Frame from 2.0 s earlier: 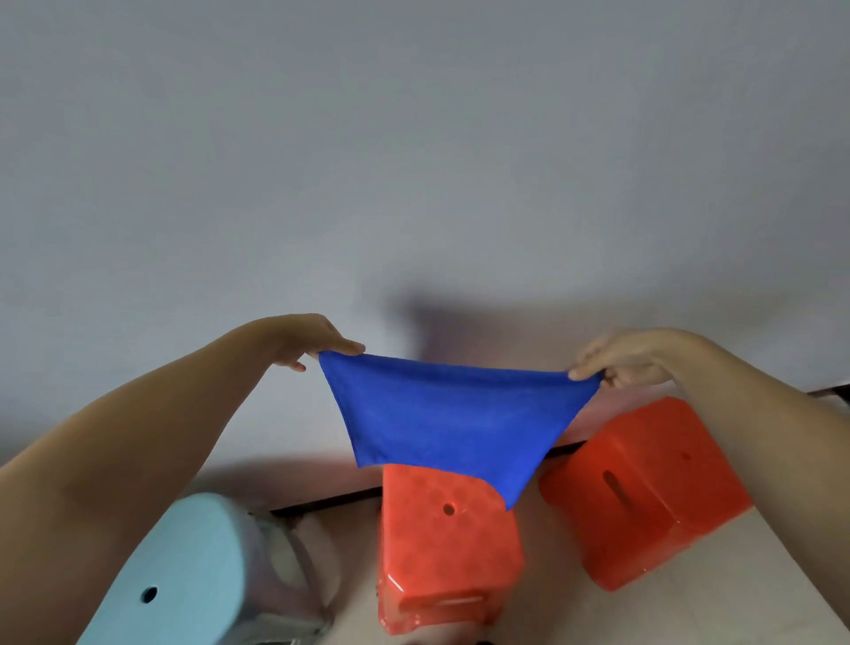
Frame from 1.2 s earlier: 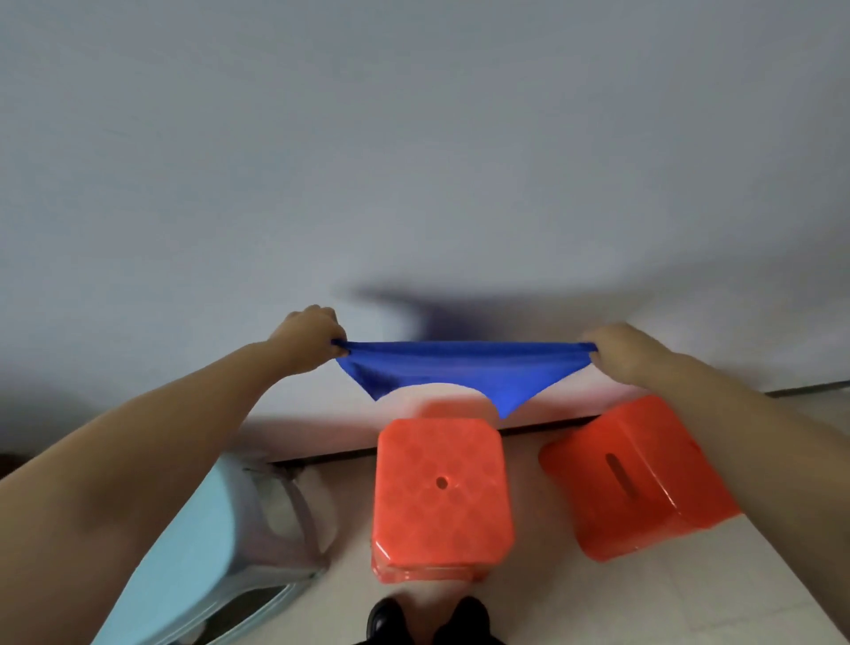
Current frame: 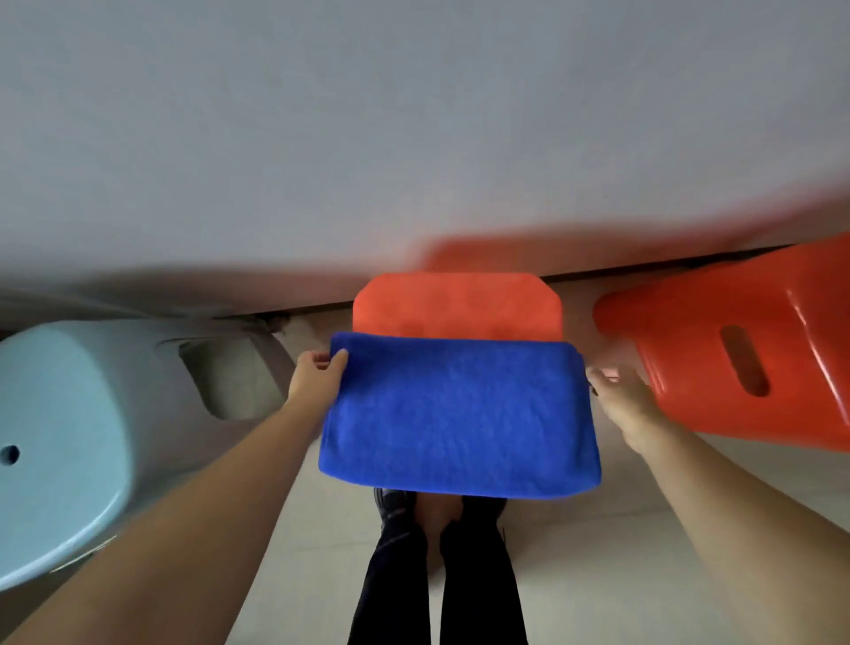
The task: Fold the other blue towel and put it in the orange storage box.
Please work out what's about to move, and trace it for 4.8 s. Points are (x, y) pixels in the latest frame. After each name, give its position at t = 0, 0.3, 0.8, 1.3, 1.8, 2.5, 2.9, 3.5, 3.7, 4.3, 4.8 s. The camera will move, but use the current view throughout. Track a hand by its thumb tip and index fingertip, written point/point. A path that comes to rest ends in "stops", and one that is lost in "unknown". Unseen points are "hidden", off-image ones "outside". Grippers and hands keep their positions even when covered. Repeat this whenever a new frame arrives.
blue towel: (460, 415) (460, 416) (493, 369) (425, 342) (421, 366) (823, 514) hidden hidden hidden outside outside
left hand: (345, 351)/(338, 359) (348, 394)/(347, 418) (370, 362)/(357, 350) (336, 336)/(369, 357) (372, 352)/(367, 361) (709, 378)/(682, 361) unknown
right hand: (586, 369)/(585, 380) (574, 392)/(542, 413) (606, 341)/(595, 331) (374, 339)/(386, 317) (455, 359)/(464, 363) outside unknown

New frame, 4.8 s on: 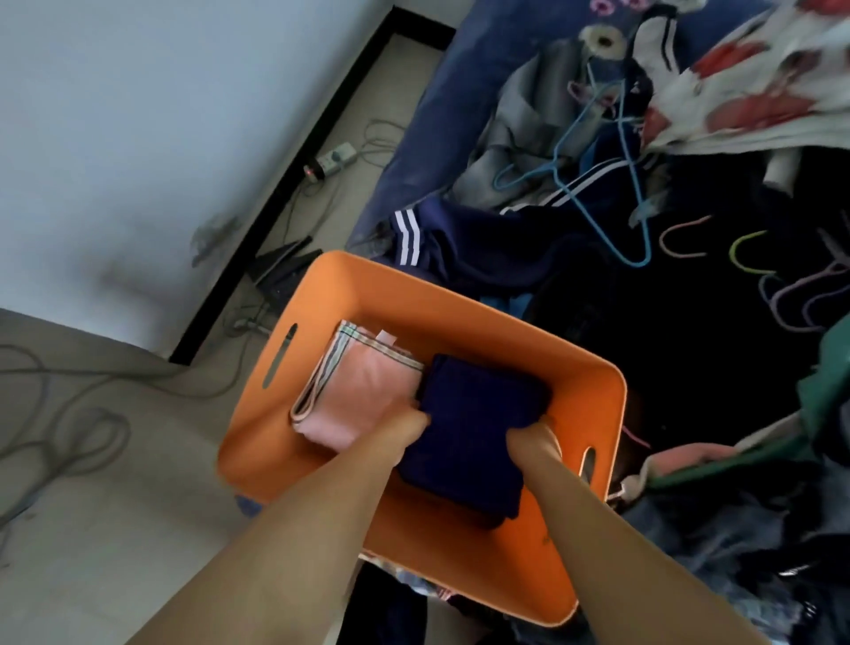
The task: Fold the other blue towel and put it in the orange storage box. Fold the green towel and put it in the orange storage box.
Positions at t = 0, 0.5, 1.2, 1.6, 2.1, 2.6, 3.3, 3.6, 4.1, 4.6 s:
blue towel: (474, 434) (496, 471) (496, 471) hidden hidden hidden hidden hidden hidden hidden
left hand: (428, 419)/(423, 409) (377, 322)/(387, 310) unknown
right hand: (511, 432)/(535, 419) (546, 337)/(539, 283) unknown

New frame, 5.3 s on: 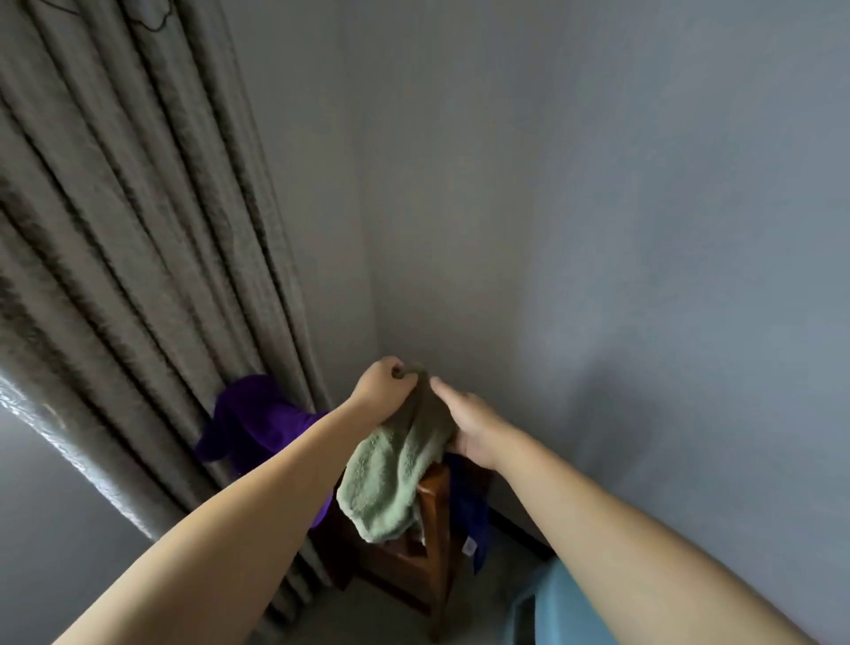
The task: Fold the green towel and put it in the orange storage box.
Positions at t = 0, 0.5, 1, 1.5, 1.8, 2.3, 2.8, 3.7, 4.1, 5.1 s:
green towel: (396, 459) (630, 443) (833, 564) (837, 564) (835, 502) outside (827, 584) (842, 545) outside (821, 460)
left hand: (414, 374)/(405, 382) (626, 329)/(655, 345) (844, 444)/outside outside outside (827, 406)/outside outside (716, 440)/(743, 479) (665, 371)/(679, 380) (646, 302)/(654, 312)
right hand: (427, 381)/(413, 399) (665, 347)/(628, 357) outside/(843, 456) outside outside outside outside outside outside outside

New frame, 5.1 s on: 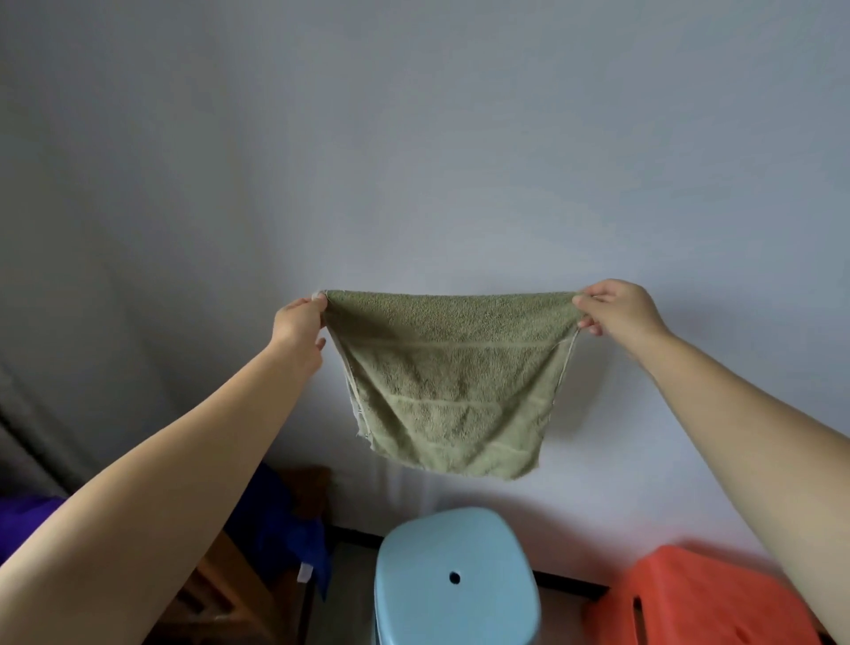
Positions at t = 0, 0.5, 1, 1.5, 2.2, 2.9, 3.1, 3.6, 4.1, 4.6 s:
green towel: (454, 378) (467, 428) (476, 416) (468, 409) (451, 576) (450, 563) (451, 560) (450, 562) (463, 571) (428, 556)
left hand: (326, 295)/(329, 300) (344, 344)/(341, 364) (379, 362)/(383, 353) (380, 393)/(383, 392) (356, 632)/(359, 630) (381, 518)/(382, 519) (386, 504)/(385, 504) (386, 546)/(373, 559) (390, 558)/(386, 571) (380, 531)/(394, 561)
right hand: (575, 301)/(579, 298) (581, 349)/(575, 340) (582, 364)/(581, 361) (562, 391)/(563, 384) outside (525, 533)/(529, 537) (522, 527)/(530, 531) (510, 559)/(531, 577) (522, 560)/(529, 569) (389, 542)/(399, 548)

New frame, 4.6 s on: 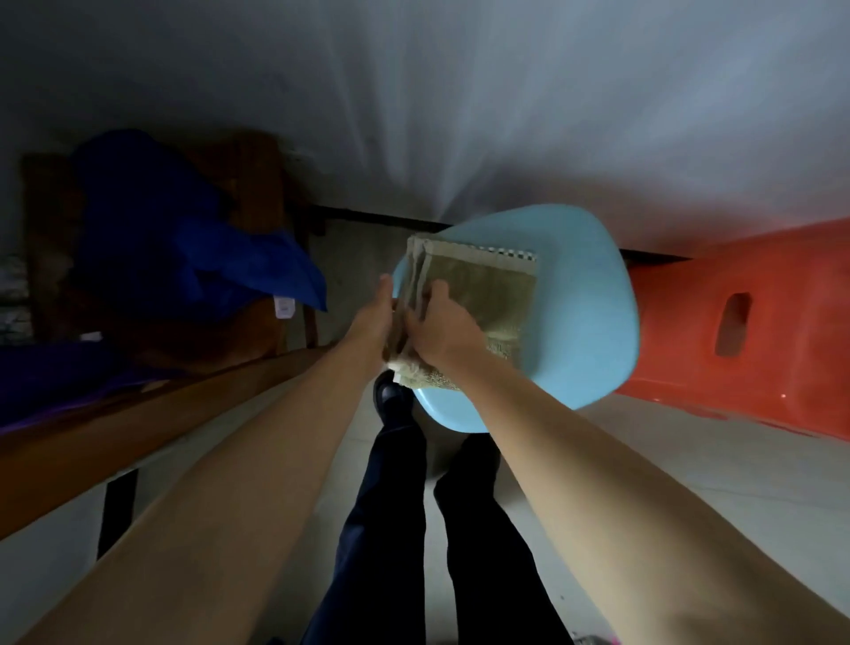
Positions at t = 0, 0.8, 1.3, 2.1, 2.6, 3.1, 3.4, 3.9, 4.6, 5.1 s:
green towel: (475, 309) (536, 312) outside hidden hidden outside outside outside outside outside
left hand: (388, 274)/(417, 308) (502, 285)/(497, 281) outside unknown
right hand: (410, 299)/(426, 298) (573, 324)/(578, 314) outside unknown

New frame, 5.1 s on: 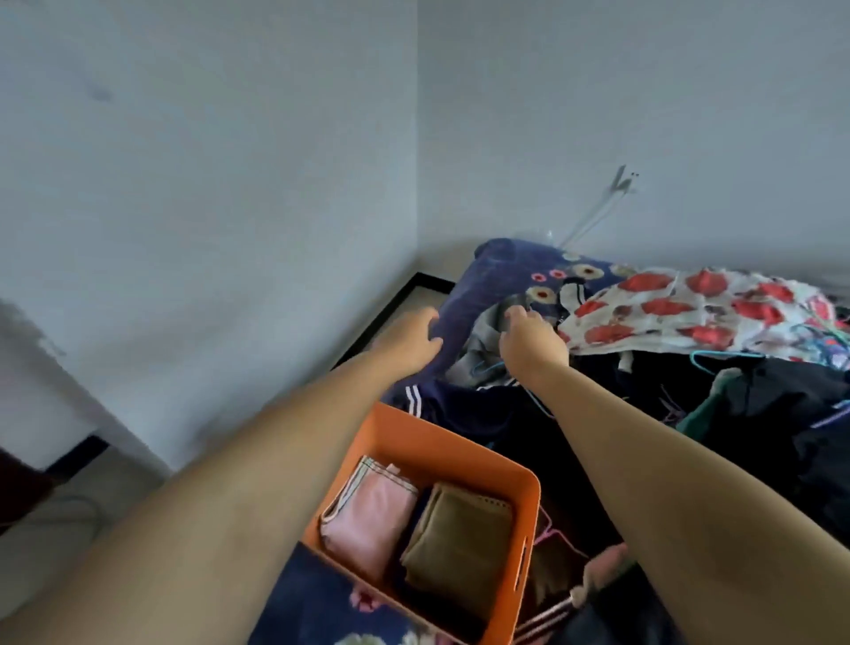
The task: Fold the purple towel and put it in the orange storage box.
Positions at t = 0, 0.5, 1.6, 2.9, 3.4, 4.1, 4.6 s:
left hand: (439, 339)/(433, 317) (166, 463)/(125, 429) unknown
right hand: (513, 334)/(514, 315) (316, 387)/(304, 327) unknown

